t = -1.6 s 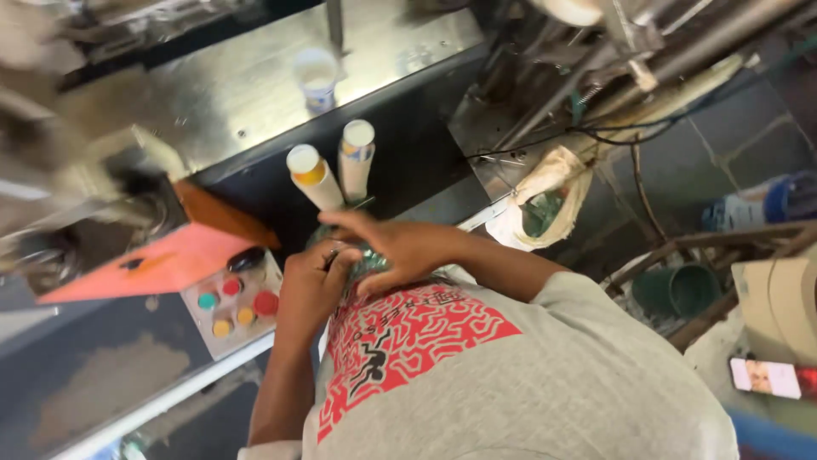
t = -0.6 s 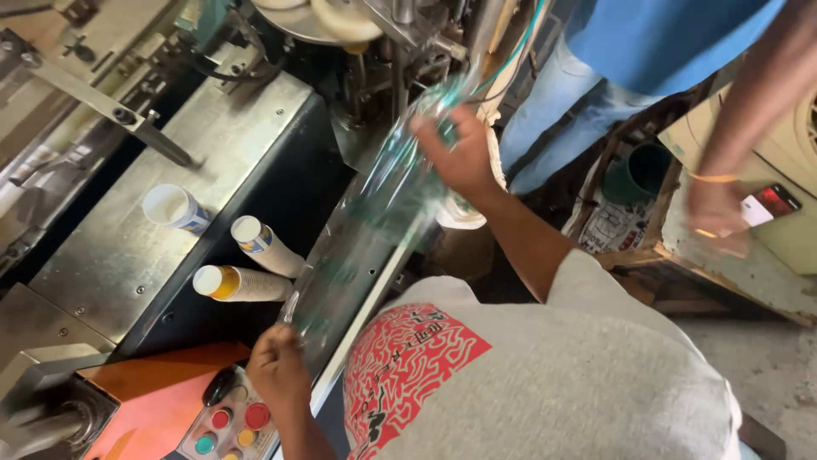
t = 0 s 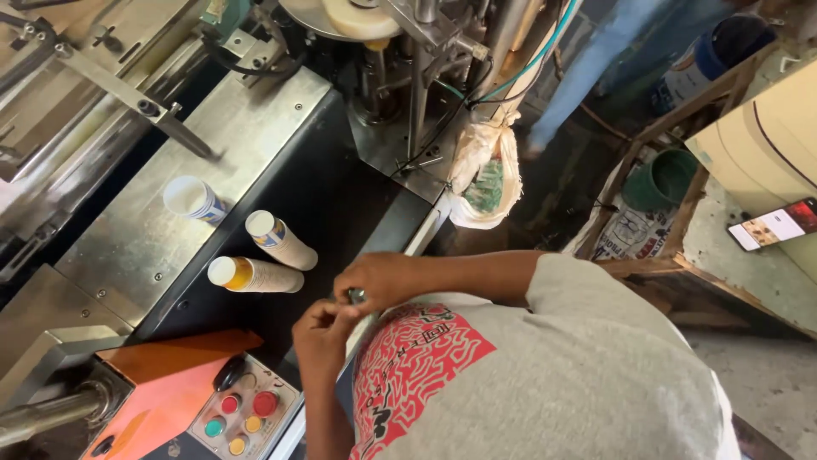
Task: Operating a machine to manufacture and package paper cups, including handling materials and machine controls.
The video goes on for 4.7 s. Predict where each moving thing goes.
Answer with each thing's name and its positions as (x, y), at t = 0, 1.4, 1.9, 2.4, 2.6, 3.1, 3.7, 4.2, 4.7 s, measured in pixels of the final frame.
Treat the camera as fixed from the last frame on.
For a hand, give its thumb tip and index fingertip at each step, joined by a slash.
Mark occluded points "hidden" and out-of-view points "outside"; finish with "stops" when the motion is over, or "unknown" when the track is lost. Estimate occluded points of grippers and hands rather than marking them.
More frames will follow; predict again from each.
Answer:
stack of white and blue paper cups: (281, 240) (281, 240) (338, 236) (359, 309) (368, 280) (355, 285) (351, 280) (348, 290) (350, 299)
clear green-printed plastic sleeves: (355, 298) (355, 266) (362, 269) (408, 273) (399, 285) (381, 298) (388, 287) (379, 281) (367, 294)
left hand: (346, 304)/(342, 311) (308, 258)/(301, 239) (338, 255)/(338, 249) (332, 259)/(338, 252) (354, 252)/(359, 245) (364, 277)/(361, 274) (340, 267)/(350, 268) (331, 287)/(336, 276) (344, 294)/(355, 288)
right hand: (355, 328)/(349, 299) (314, 205)/(311, 211) (343, 221)/(331, 216) (366, 283)/(356, 274) (385, 291)/(384, 277) (346, 290)/(329, 267) (356, 288)/(352, 287) (336, 278)/(326, 259) (356, 298)/(349, 285)

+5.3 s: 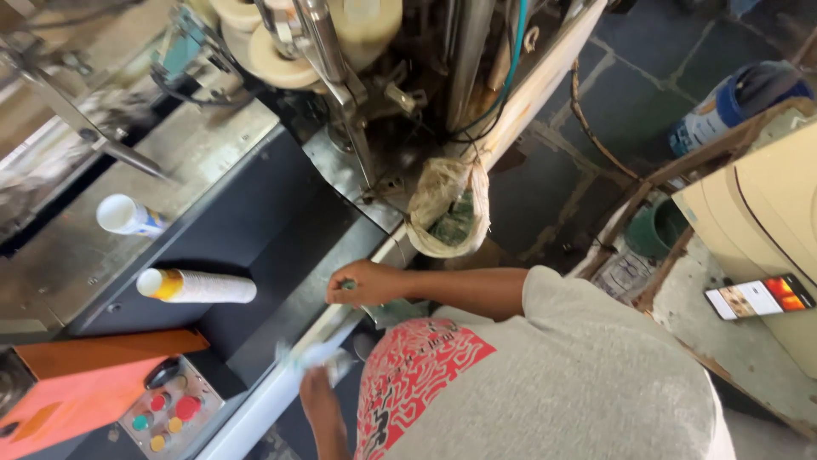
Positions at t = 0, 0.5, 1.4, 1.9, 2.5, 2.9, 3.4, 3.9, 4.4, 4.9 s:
clear green-printed plastic sleeves: (389, 309) (387, 306) (343, 313) (329, 316) (334, 316) (381, 234) (333, 321) (356, 305) (342, 300) (324, 313)
left hand: (321, 375)/(322, 370) (159, 452)/(151, 452) (261, 369)/(262, 362) (318, 345)/(311, 341) (312, 317)/(312, 321) (340, 317)/(342, 308) (291, 327)/(274, 327) (311, 310)/(314, 306) (311, 324)/(313, 308) (277, 304)/(278, 287)
right hand: (329, 304)/(333, 301) (334, 292)/(339, 293) (391, 260)/(400, 257) (339, 327)/(314, 303) (338, 327)/(328, 317) (369, 166)/(370, 169) (336, 300)/(328, 273) (327, 303)/(321, 302) (333, 288)/(330, 289) (296, 268)/(293, 271)

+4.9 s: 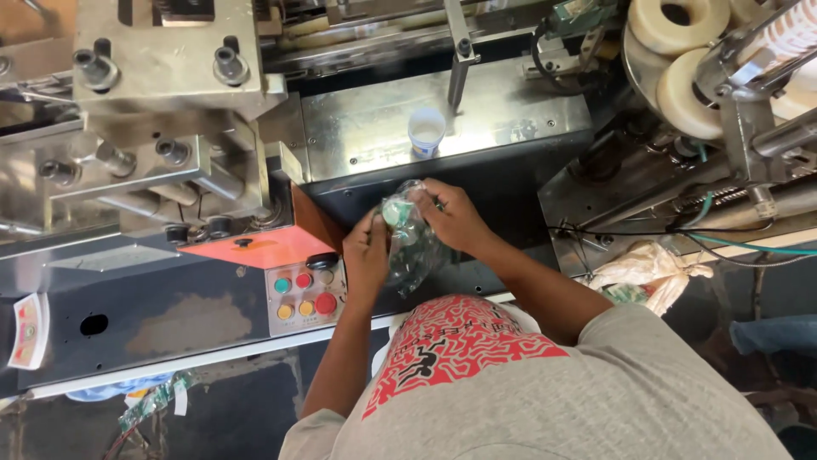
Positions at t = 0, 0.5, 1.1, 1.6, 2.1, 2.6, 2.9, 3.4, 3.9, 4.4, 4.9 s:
stack of yellow and white paper cups: (402, 220) (404, 238) (339, 359) (316, 364) (317, 350) (280, 394) outside (255, 403) (365, 345) hidden hidden
clear green-printed plastic sleeves: (411, 249) (422, 266) (401, 297) (395, 274) (371, 335) (360, 350) (370, 342) (365, 332) (358, 305) (398, 260) (417, 248)
left hand: (379, 217)/(385, 203) (392, 233)/(401, 230) (352, 242)/(351, 228) (346, 327)/(351, 314) (347, 345)/(329, 349) (320, 372)/(321, 373) (323, 371)/(325, 359) (333, 341)/(339, 334) (356, 338)/(364, 332) (205, 295)/(190, 285) (392, 232)/(391, 234)
right hand: (415, 198)/(409, 198) (409, 231)/(407, 217) (376, 289)/(376, 289) (365, 351)/(348, 343) (318, 339)/(316, 344) (343, 364)/(332, 358) (323, 351)/(314, 342) (338, 348)/(329, 331) (344, 312)/(348, 307) (378, 203)/(389, 209) (428, 209)/(436, 198)

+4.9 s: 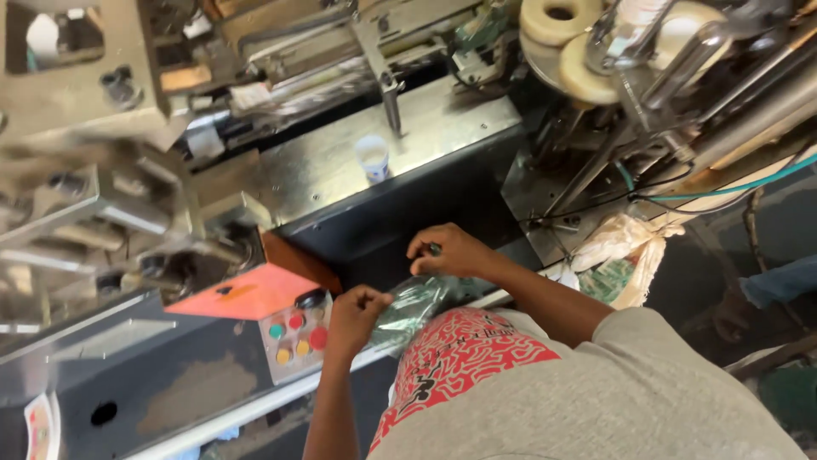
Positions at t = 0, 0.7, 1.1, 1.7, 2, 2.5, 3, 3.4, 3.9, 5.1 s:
clear green-printed plastic sleeves: (411, 307) (430, 247) (450, 242) (496, 254) (465, 263) (525, 191) (466, 259) (482, 245) (476, 256) (504, 260)
left hand: (385, 296)/(385, 298) (387, 263)/(389, 267) (394, 266)/(396, 275) (345, 314)/(334, 326) (440, 259)/(441, 238) (494, 258)/(489, 257) (414, 272)/(428, 287) (480, 253)/(482, 266) (483, 270)/(472, 293) (523, 285)/(515, 255)
right hand: (411, 270)/(416, 257) (473, 222)/(484, 216) (506, 205)/(501, 204) (587, 119)/(584, 129) (482, 259)/(461, 245) (538, 134)/(543, 120) (494, 222)/(490, 196) (488, 269)/(480, 251) (489, 275)/(485, 266) (746, 17)/outside

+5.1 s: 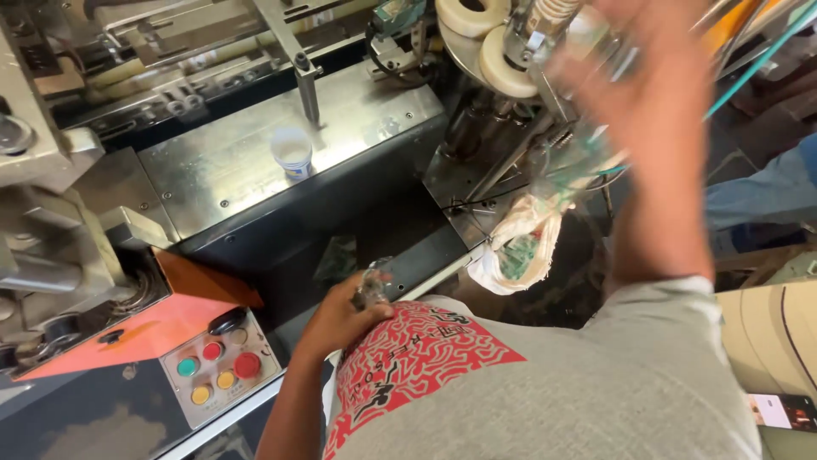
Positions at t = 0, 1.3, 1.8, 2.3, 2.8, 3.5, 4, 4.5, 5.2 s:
clear green-printed plastic sleeves: (375, 286) (320, 261) (321, 262) (321, 261) (320, 263) (331, 284) (312, 279) (322, 279) (311, 272)
tall stack of white paper cups: hidden hidden (357, 196) (419, 165) (394, 207) (379, 225) (323, 241) (325, 273) (304, 273)
left hand: (392, 313)/(388, 280) (351, 272)/(319, 243) (365, 282)/(341, 256) (337, 279)/(328, 252) (349, 272)/(316, 257) (368, 288)/(341, 253) (347, 268)/(315, 233) (323, 258)/(306, 235) (365, 270)/(380, 266)

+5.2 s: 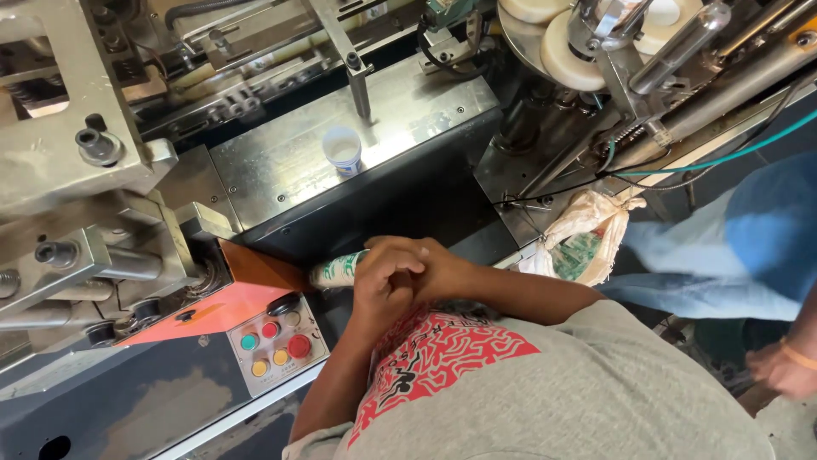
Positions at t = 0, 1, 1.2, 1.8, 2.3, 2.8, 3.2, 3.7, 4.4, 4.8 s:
clear green-printed plastic sleeves: (351, 268) (429, 234) (406, 243) (422, 256) (434, 260) (466, 269) (471, 264) (471, 277) (487, 270) (490, 273)
tall stack of white paper cups: (345, 270) (400, 226) (388, 226) (401, 222) (411, 255) (445, 299) (455, 284) (440, 291) (472, 276) (472, 284)
left hand: (402, 267)/(416, 263) (401, 288)/(346, 240) (398, 288)/(346, 240) (397, 277)/(353, 236) (427, 293)/(372, 241) (445, 274)/(441, 271) (464, 277)/(443, 279) (431, 279)/(432, 281) (473, 268)/(458, 263) (459, 265)/(462, 258)
right hand: (392, 299)/(383, 273) (404, 244)/(412, 224) (391, 234)/(387, 215) (423, 217)/(427, 204) (427, 251)/(426, 241) (451, 272)/(437, 274) (444, 267)/(438, 272) (453, 281)/(451, 283) (464, 252)/(463, 241) (469, 263)/(464, 251)

